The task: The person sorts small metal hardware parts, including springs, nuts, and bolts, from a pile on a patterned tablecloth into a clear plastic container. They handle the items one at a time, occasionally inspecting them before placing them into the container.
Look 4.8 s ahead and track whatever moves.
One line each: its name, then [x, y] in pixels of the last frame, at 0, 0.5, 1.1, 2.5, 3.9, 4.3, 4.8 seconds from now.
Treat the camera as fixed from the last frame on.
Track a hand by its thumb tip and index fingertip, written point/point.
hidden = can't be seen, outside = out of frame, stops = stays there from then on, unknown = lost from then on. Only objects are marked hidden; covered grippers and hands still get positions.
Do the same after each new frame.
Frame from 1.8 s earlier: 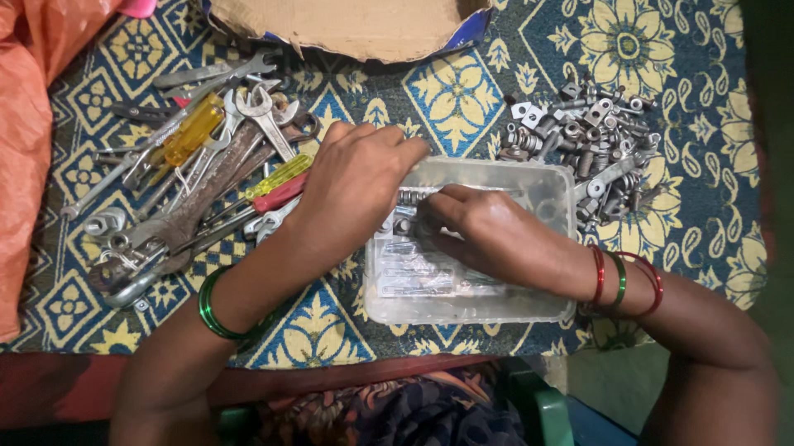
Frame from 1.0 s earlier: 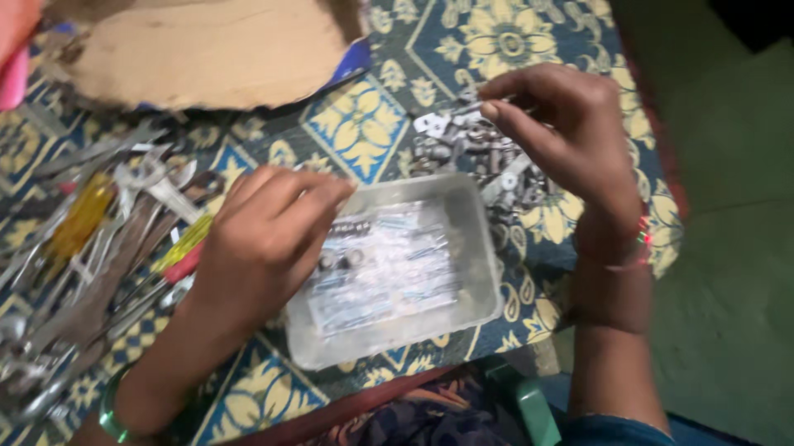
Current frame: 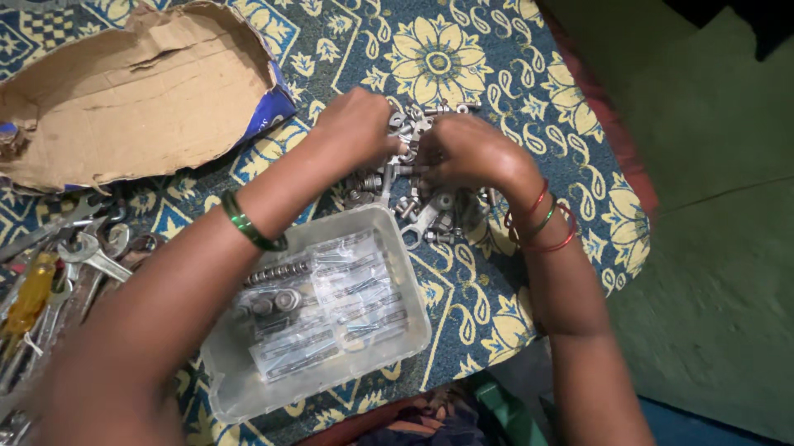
silver hex bolt with nut: hidden hidden [211, 249] [187, 323] [183, 324] [213, 335] [200, 351]
left hand: [402, 152]/[378, 132] [386, 148]/[367, 127] [232, 266]/[210, 245] [213, 328]/[170, 310] [207, 330]/[164, 314] [233, 348]/[192, 324] [233, 354]/[208, 333]
right hand: [430, 179]/[428, 164] [430, 176]/[423, 160] [396, 162]/[387, 138] [344, 274]/[338, 266] [321, 298]/[303, 265] [266, 353]/[231, 330] [243, 368]/[192, 365]

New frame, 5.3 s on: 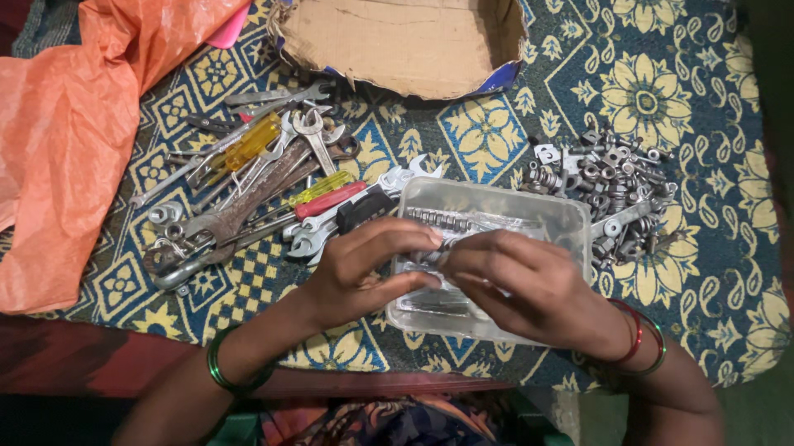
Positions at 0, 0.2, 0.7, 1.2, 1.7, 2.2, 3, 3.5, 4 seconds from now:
silver hex bolt with nut: [437, 258] [438, 255] [448, 255] [447, 256] [447, 257] [439, 261] [456, 249] [467, 242] [429, 270]
left hand: [428, 282]/[431, 248] [427, 268]/[430, 244] [428, 269]/[437, 251] [429, 271]/[438, 254] [434, 276]/[438, 256] [437, 284]/[435, 258] [430, 287]/[421, 241] [410, 239]/[415, 224] [388, 235]/[419, 220]
right hand: [457, 284]/[453, 262] [457, 279]/[466, 252] [459, 274]/[459, 245] [458, 274]/[454, 247] [457, 276]/[453, 245] [455, 279]/[452, 248] [451, 290]/[429, 260] [478, 253]/[465, 230] [452, 290]/[441, 269]

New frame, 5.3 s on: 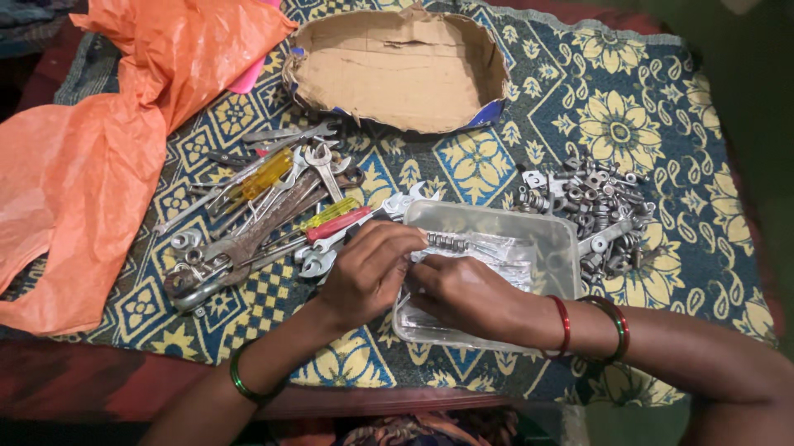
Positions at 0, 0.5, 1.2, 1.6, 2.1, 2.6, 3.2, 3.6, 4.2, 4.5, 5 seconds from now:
silver flanged hex bolt: hidden hidden hidden hidden hidden hidden hidden [603, 189] [434, 285] hidden hidden
left hand: [401, 256]/[418, 241] [399, 255]/[416, 237] [395, 256]/[412, 239] [390, 254]/[401, 239] [381, 256]/[397, 245] [381, 265]/[400, 248] [386, 254]/[405, 245] [393, 256]/[410, 241] [410, 273]/[422, 254] [406, 276]/[422, 254] [412, 280]/[429, 259]
right hand: [416, 305]/[424, 287] [416, 304]/[422, 278] [595, 171]/[597, 167] [622, 183]/[620, 177] [609, 188]/[602, 173] [587, 216]/[599, 212] [576, 218]/[584, 216] [607, 195]/[589, 186] [457, 304]/[441, 288] [438, 297]/[437, 287] [433, 299]/[434, 291]

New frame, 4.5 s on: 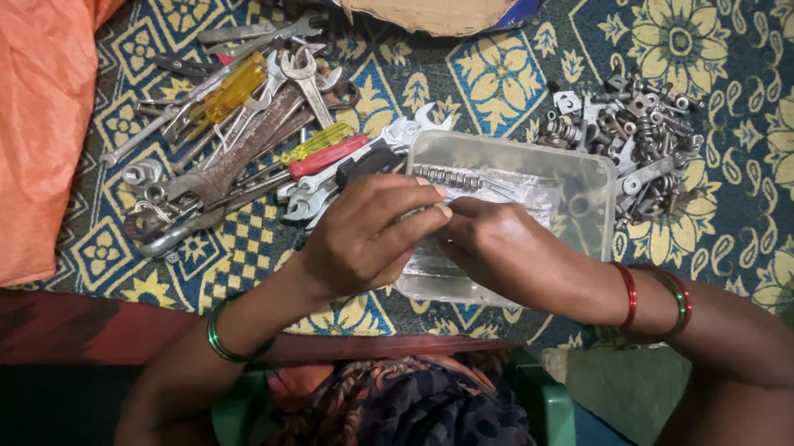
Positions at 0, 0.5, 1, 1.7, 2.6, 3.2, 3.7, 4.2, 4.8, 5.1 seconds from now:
flat metal plate with two holes: hidden hidden hidden hidden hidden hidden hidden [593, 119] [653, 88] [623, 160]
left hand: [414, 228]/[439, 206] [421, 234]/[447, 213] [419, 229]/[444, 210] [405, 216]/[435, 197] [573, 181]/[609, 151] [601, 126]/[592, 110] [588, 156]/[578, 121] [581, 119]/[586, 95] [650, 75]/[653, 56] [600, 168]/[596, 158]
right hand: [449, 250]/[448, 238] [443, 251]/[444, 241] [453, 259]/[457, 236] [725, 63]/[717, 44] [685, 135]/[694, 133] [683, 132]/[678, 134] [679, 135]/[678, 124] [692, 138]/[686, 122] [701, 107]/[703, 80] [702, 176]/[707, 147]

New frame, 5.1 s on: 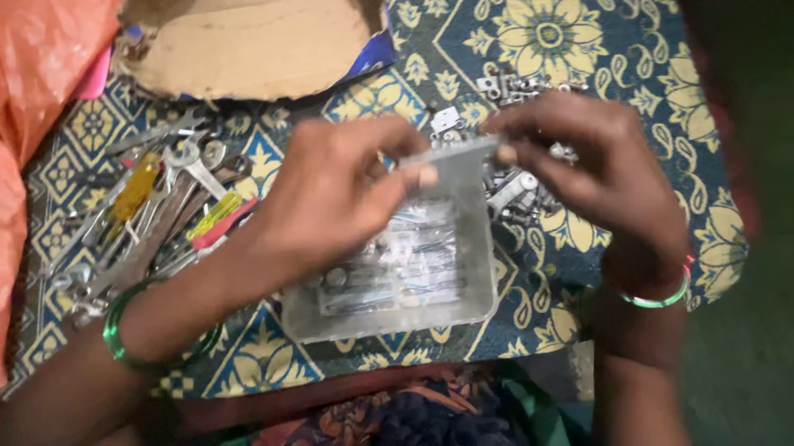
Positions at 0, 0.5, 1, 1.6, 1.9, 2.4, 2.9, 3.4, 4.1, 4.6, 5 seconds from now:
flat metal plate with two holes: [453, 157] [400, 272] [394, 307] [413, 302] stops
flat silver ring spanner: [512, 190] [512, 190] [512, 190] [512, 190] [512, 190] [512, 190] [515, 195] [540, 165] [511, 116] [493, 105] [493, 105]
left hand: [414, 176]/[413, 167] [306, 279]/[307, 246] [296, 361]/[297, 336] [305, 352]/[306, 337] [308, 353]/[309, 335] [303, 329]/[304, 310] [347, 216]/[350, 187] [352, 214]/[359, 194] [353, 217]/[360, 197] [351, 220]/[359, 202] [348, 219]/[354, 202]
right hand: [507, 155]/[499, 128] [422, 263]/[416, 244] [422, 288]/[387, 292] [432, 285]/[428, 281] [417, 301]/[394, 286] [523, 166]/[522, 155] [555, 161]/[562, 145] [579, 143]/[581, 131] [565, 96]/[561, 85] [523, 149]/[525, 125] [529, 171]/[532, 159]

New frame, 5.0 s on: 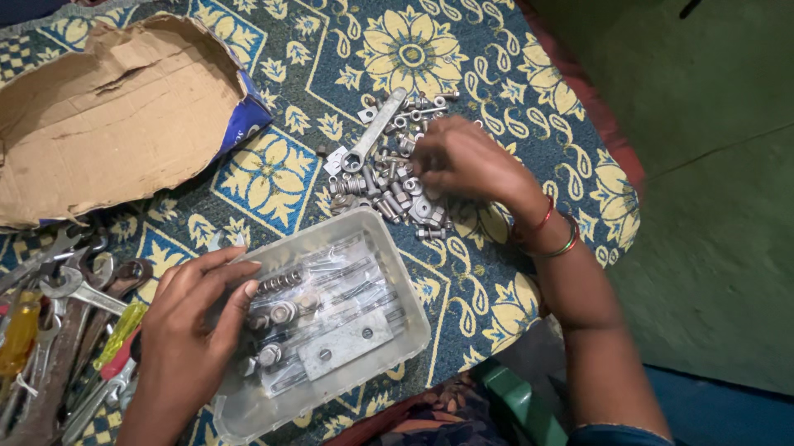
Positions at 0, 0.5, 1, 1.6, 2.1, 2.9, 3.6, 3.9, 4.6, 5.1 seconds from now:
dark hex bolt: hidden hidden [409, 153] [308, 329] hidden hidden hidden [290, 350] stops
left hand: [249, 288]/[250, 268] [247, 291]/[249, 271] [240, 287]/[243, 269] [211, 307]/[235, 273] [217, 306]/[240, 275] [215, 305]/[239, 277] [216, 303]/[240, 279] [219, 301]/[242, 277] [195, 301]/[198, 277] [307, 203]/[315, 173]
right hand: [425, 181]/[424, 169] [402, 195]/[397, 171] [410, 158]/[406, 143] [328, 331]/[303, 320] [294, 361]/[270, 353] [313, 358]/[286, 346] [316, 356]/[279, 341] [308, 356]/[273, 334] [390, 148]/[392, 136] [454, 137]/[438, 123]

